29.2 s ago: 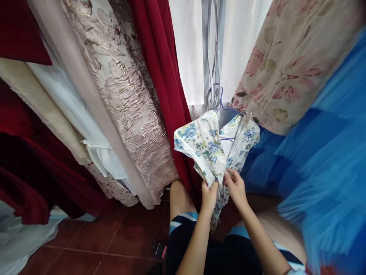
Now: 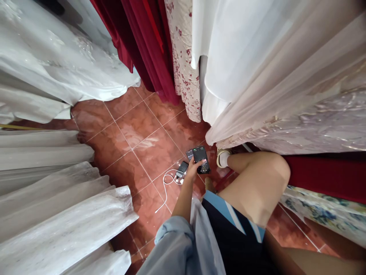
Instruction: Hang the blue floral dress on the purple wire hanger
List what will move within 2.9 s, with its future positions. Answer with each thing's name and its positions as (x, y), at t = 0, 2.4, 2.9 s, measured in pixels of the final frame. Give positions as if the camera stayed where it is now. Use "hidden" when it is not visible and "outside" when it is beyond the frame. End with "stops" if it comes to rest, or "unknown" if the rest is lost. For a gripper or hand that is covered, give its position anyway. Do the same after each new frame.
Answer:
black smartphone: (201, 160) (189, 156) (189, 156)

